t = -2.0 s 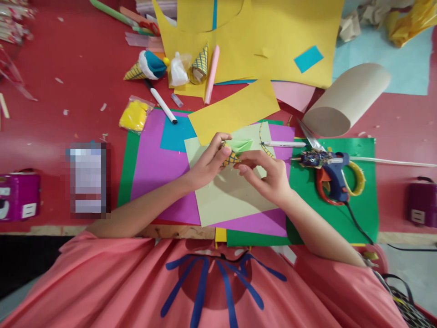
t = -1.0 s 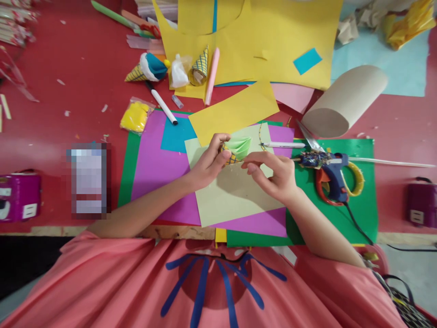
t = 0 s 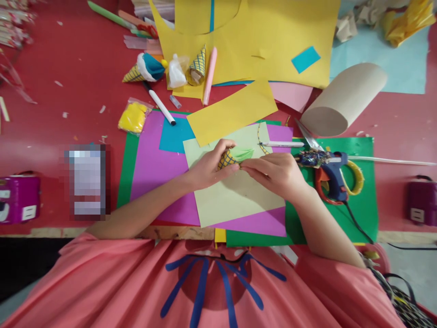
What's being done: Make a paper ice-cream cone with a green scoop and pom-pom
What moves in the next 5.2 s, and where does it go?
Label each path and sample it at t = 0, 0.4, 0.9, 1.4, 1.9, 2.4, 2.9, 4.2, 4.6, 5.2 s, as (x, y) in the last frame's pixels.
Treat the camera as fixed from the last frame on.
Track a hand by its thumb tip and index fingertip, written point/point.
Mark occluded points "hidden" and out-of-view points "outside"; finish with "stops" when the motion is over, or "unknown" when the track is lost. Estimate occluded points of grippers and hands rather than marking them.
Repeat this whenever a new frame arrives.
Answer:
paper ice-cream cone with green scoop: (233, 156) (233, 155) (233, 154) (232, 151) (234, 146) (230, 159) (233, 166) (228, 149) (232, 147) (233, 146)
left hand: (239, 166)/(235, 147) (240, 167)/(234, 145) (241, 167)/(233, 144) (240, 167)/(233, 137) (231, 158)/(229, 138) (227, 159)/(229, 148) (233, 170)/(236, 160) (238, 162)/(231, 129) (235, 157)/(229, 128) (235, 161)/(230, 134)
right hand: (245, 167)/(241, 165) (243, 164)/(241, 166) (242, 161)/(240, 164) (238, 167)/(235, 163) (246, 163)/(239, 156) (248, 171)/(246, 153) (233, 173)/(226, 150) (230, 163)/(238, 150) (233, 159)/(239, 139) (237, 162)/(236, 139)

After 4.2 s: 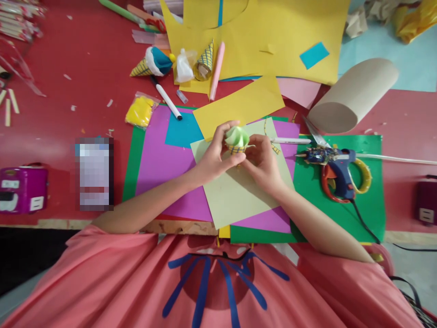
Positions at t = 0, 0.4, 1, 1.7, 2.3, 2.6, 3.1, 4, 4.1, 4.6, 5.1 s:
paper ice-cream cone with green scoop: (236, 142) (240, 140) (242, 141) (250, 149) (251, 157) (240, 155) (234, 155) (186, 118) stops
plastic bag of yellow clay: (141, 110) (141, 110) (141, 110) (141, 110) (141, 110) (141, 110) (144, 103) (194, 175) (201, 238) (213, 141) (231, 151)
left hand: (246, 156)/(239, 123) (242, 151)/(237, 122) (242, 156)/(237, 129) (239, 151)/(234, 148) (245, 161)/(239, 162) (239, 143)/(230, 142) (156, 107)/(141, 88) (200, 192)/(228, 171) (190, 245)/(222, 246) (217, 152)/(220, 129) (230, 160)/(240, 135)
right hand: (237, 158)/(245, 145) (240, 154)/(246, 134) (245, 157)/(243, 134) (244, 166)/(240, 145) (237, 170)/(239, 152) (236, 167)/(231, 158) (238, 161)/(240, 142) (234, 168)/(230, 154) (239, 163)/(236, 163) (246, 151)/(244, 158) (250, 147)/(247, 156)

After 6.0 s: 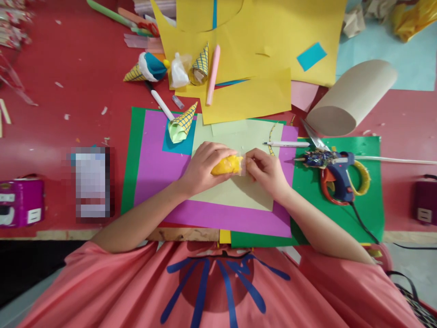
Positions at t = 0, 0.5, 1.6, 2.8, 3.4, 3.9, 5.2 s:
plastic bag of yellow clay: (228, 165) (226, 162) (228, 169) (229, 167) (220, 161) (221, 177) (226, 176)
small yellow clay ball: hidden hidden hidden (258, 158) (255, 156) (234, 184) (252, 165)
left hand: (236, 175)/(238, 153) (235, 171)/(235, 150) (234, 175)/(244, 156) (236, 172)/(239, 158) (221, 166)/(225, 137) (228, 173)/(233, 145) (232, 165)/(230, 165)
right hand: (246, 160)/(244, 167) (240, 168)/(236, 154) (236, 173)/(235, 164) (265, 149)/(264, 158) (250, 158)/(253, 159) (226, 189)/(223, 181) (238, 164)/(239, 169)

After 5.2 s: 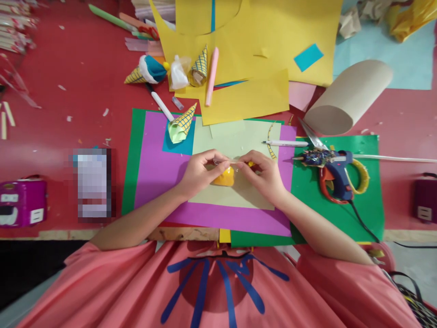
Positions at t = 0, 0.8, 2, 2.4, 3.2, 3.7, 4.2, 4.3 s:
plastic bag of yellow clay: (225, 175) (223, 171) (137, 130) stops
small yellow clay ball: (251, 164) (258, 165) (236, 166) (238, 161) (238, 163) stops
left hand: (231, 164)/(229, 165) (218, 150)/(216, 153) (239, 170)/(244, 159) (240, 170)/(242, 157) (236, 166)/(238, 164) (238, 169)/(238, 161) (237, 173)/(241, 160) (239, 175)/(242, 161)
right hand: (237, 163)/(238, 169) (244, 164)/(238, 163) (241, 159)/(225, 150) (240, 160)/(236, 143) (240, 167)/(237, 164) (240, 166)/(237, 162) (237, 167)/(239, 153) (235, 169)/(239, 156)

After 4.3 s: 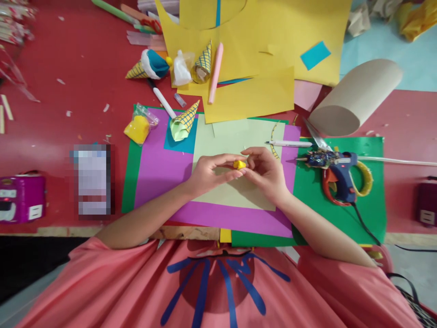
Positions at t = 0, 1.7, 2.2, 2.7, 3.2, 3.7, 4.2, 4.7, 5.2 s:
left hand: (243, 175)/(246, 161) (260, 150)/(269, 144) (258, 154)/(265, 138) (239, 146)/(254, 130) (235, 144)/(229, 116) unknown
right hand: (239, 169)/(243, 155) (207, 188)/(211, 128) (191, 191)/(195, 136) (182, 215)/(172, 157) (178, 214)/(165, 161) (187, 196)/(177, 149) (200, 181)/(194, 137) (233, 166)/(228, 156) (237, 171)/(240, 147)

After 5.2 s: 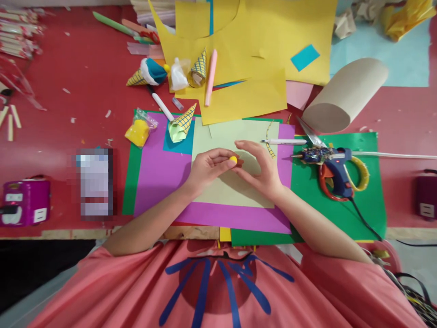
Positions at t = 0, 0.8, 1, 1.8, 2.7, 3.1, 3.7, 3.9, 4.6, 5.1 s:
paper ice-cream cone with green scoop: (182, 125) (182, 125) (182, 125) (195, 150) (224, 162) (225, 166) stops
small yellow clay ball: (234, 160) (246, 158) (246, 155) (246, 152) (246, 146) (246, 147) (245, 148) stops
left hand: (238, 162)/(236, 159) (216, 149)/(226, 139) (176, 137)/(177, 99) (214, 155)/(205, 139) (231, 174)/(230, 158) (225, 160)/(236, 163) stops
right hand: (233, 170)/(235, 146) (241, 164)/(240, 156) (244, 160)/(244, 151) (249, 150)/(242, 146) (250, 147)/(243, 141) (250, 147)/(245, 141) (247, 150)/(245, 143) (247, 150)/(245, 143) (246, 152)/(245, 146) (244, 154)/(246, 145)

